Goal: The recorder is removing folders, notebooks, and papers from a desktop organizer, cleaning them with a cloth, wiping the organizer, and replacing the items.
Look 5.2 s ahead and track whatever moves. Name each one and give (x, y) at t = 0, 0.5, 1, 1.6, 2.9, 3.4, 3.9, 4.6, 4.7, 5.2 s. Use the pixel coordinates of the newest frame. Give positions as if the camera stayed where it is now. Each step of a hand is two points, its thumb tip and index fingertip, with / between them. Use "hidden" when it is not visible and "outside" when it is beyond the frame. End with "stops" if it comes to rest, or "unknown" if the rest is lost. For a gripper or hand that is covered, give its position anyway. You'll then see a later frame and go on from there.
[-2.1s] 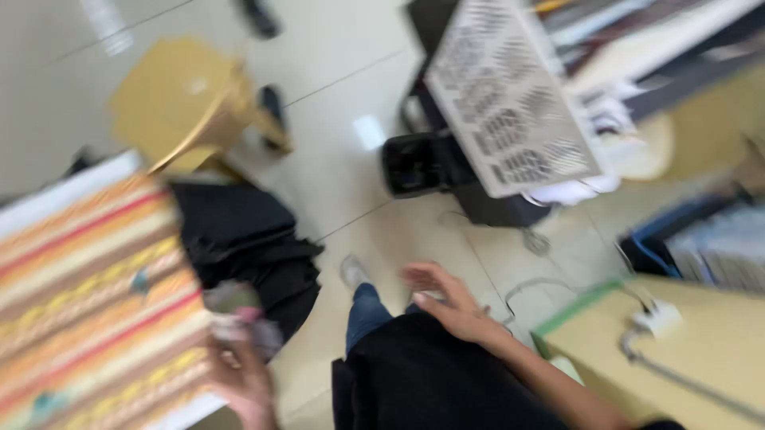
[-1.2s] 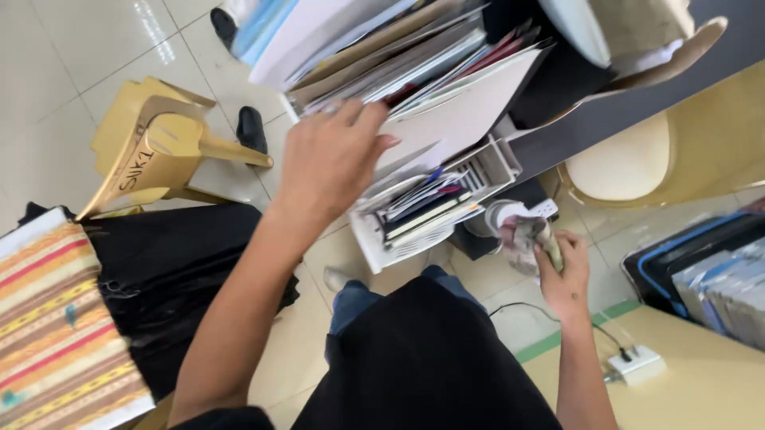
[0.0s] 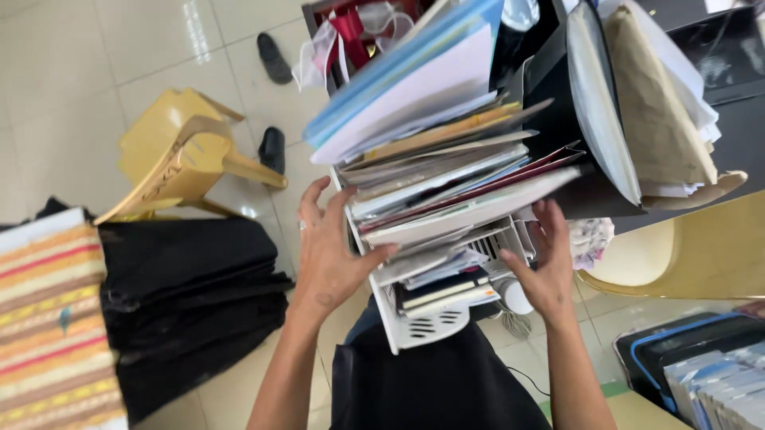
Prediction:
stack of long folders with white cover: (469, 201) (462, 223) (455, 220) (488, 208) (472, 195) (489, 191) (463, 191) (456, 223) (454, 222) (469, 215)
left hand: (396, 250)/(351, 188) (357, 244)/(350, 196) (358, 244)/(346, 214) (392, 229)/(373, 176) (362, 245)/(374, 179) (376, 207)/(363, 177) (389, 225)/(323, 160) (379, 254)/(367, 206) (381, 250)/(370, 202) (388, 242)/(378, 215)
right hand: (507, 246)/(548, 202) (505, 223)/(513, 201) (506, 186)/(503, 168) (520, 171)/(509, 148) (484, 157)/(481, 159) (491, 155)/(491, 153) (486, 200)/(483, 179) (487, 209)/(496, 181) (490, 218)/(485, 187) (498, 186)/(489, 177)

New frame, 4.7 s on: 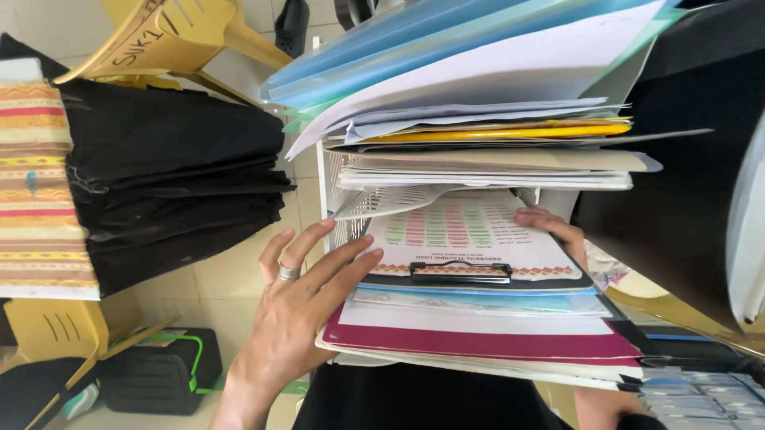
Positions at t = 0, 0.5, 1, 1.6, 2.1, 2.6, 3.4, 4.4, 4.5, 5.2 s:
stack of long folders with white cover: (478, 305) (498, 308) (528, 242) (587, 212) outside (109, 272) outside (16, 170) stops
left hand: (374, 317)/(378, 258) (383, 323)/(379, 292) (419, 399)/(356, 302) (415, 374)/(417, 321) outside outside/(0, 269) outside outside outside (185, 340)/(187, 320)
right hand: (525, 265)/(535, 229) (553, 254)/(546, 233) (609, 286)/(667, 250) (753, 397)/outside unknown

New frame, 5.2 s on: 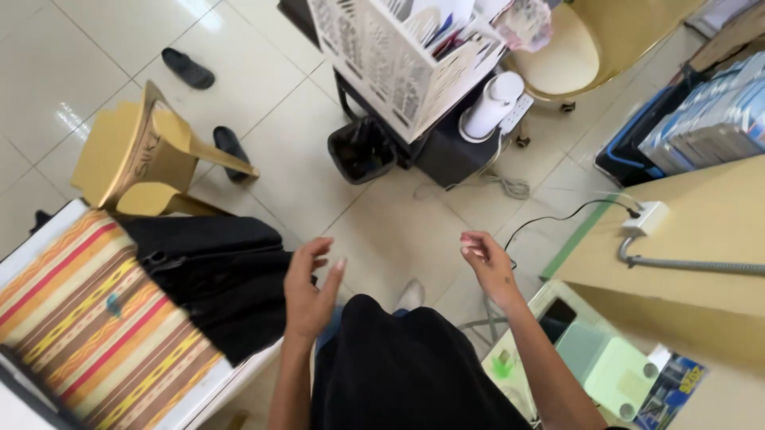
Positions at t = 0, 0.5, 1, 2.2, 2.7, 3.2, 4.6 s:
stack of small notebooks and papers: (460, 45) (460, 45) (481, 35) (465, 8) (468, 6) (464, 10) outside
left hand: (339, 260)/(326, 238) (439, 196)/(430, 175) (434, 164)/(419, 149) (448, 87)/(427, 81) (446, 96)/(426, 90) (444, 100)/(425, 93) (401, 127)/(389, 120)
right hand: (464, 250)/(464, 236) (506, 147)/(519, 108) (497, 86)/(489, 37) (469, 54)/(454, 23) (470, 50)/(456, 27) (470, 52)/(452, 32) outside

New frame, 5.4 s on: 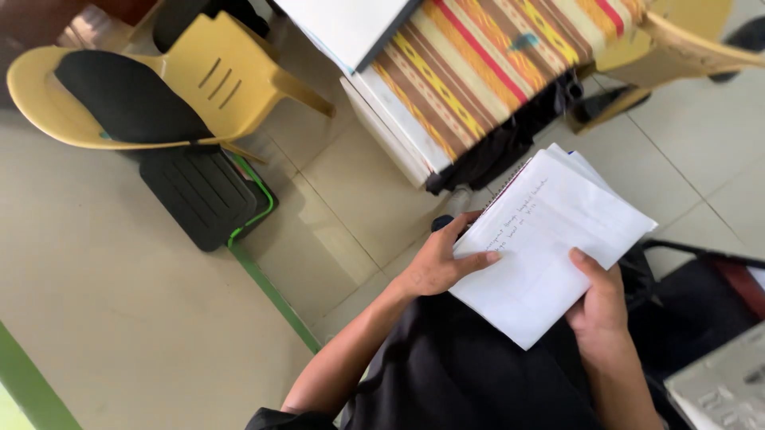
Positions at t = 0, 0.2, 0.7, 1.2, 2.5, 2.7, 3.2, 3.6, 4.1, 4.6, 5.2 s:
stack of long folders with white cover: (347, 24) (347, 24) outside outside outside outside hidden hidden hidden hidden hidden
stack of small notebooks and papers: (544, 241) (503, 132) outside outside (488, 1) (488, 1) (488, 1) hidden hidden hidden hidden
left hand: (497, 257)/(487, 212) (455, 129)/(451, 113) outside outside outside (540, 161)/(566, 142) outside outside outside outside outside
right hand: (578, 252)/(579, 222) (525, 141)/(533, 126) outside outside/(509, 1) (498, 177)/(519, 175) (503, 293)/(516, 290) outside outside outside outside outside

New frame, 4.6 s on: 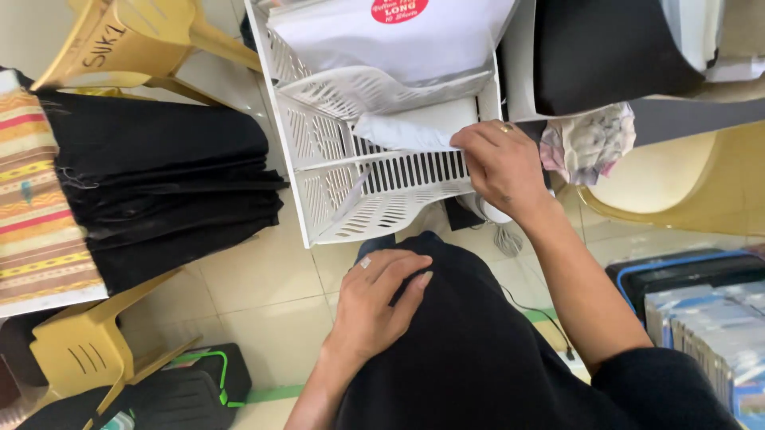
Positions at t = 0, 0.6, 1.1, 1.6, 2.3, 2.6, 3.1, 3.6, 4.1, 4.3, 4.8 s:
crumpled pink and grey cloth: (588, 143) (588, 143) (588, 143) (588, 143) (588, 143) (588, 143) (635, 165) (515, 192) (373, 224) (435, 177) (442, 177)
loose white paper sheet: (412, 131) (426, 111) (411, 136) stops
left hand: (425, 277)/(424, 261) (420, 268)/(417, 248) (411, 265)/(409, 245) (394, 261)/(393, 248) (416, 257)/(418, 250) (402, 232)/(394, 213) (370, 197)/(323, 148) (332, 211)/(327, 162) (317, 199)/(316, 156) (309, 203)/(308, 156) (305, 198)/(302, 152)
right hand: (474, 149)/(460, 141) (481, 105)/(475, 100) (495, 100)/(485, 86) (578, 162)/(573, 158) (559, 214)/(562, 206) (615, 159)/(660, 140) (626, 171)/(633, 143) (401, 197)/(394, 187) (384, 237)/(360, 226) (403, 205)/(401, 203) (426, 196)/(425, 185)

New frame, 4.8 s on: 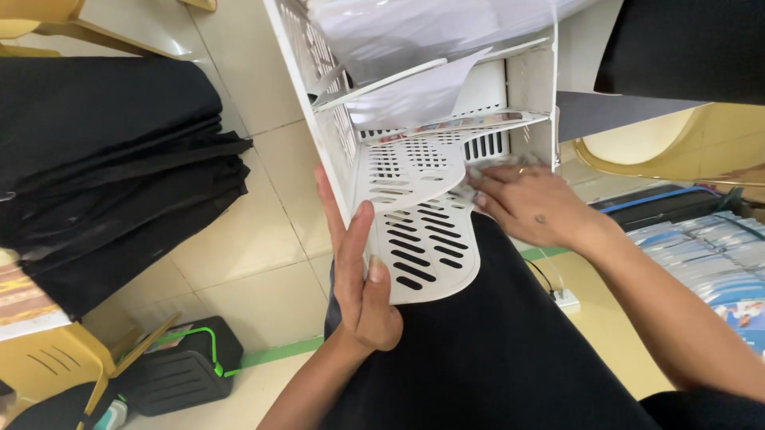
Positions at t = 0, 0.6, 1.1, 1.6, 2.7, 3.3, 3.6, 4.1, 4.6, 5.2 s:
crumpled pink and grey cloth: (496, 174) (447, 314) (473, 238) (559, 263) (460, 294) (508, 280) (514, 281) (511, 221) (532, 221) (572, 263)
left hand: (371, 261)/(362, 200) (375, 279)/(367, 198) (395, 262)/(398, 210) (491, 334)/(505, 293) (487, 356)/(536, 339) (534, 335)/(574, 356) (542, 339)/(586, 359) (525, 348)/(565, 353) (465, 362)/(502, 365) (422, 393)/(451, 395)
right hand: (479, 201)/(470, 181) (440, 341)/(418, 321) (453, 248)/(457, 254) (474, 269)/(533, 256) (440, 286)/(468, 287) (481, 273)/(513, 274) (485, 274)/(520, 279) (506, 228)/(519, 201) (522, 225)/(518, 193) (555, 260)/(563, 250)

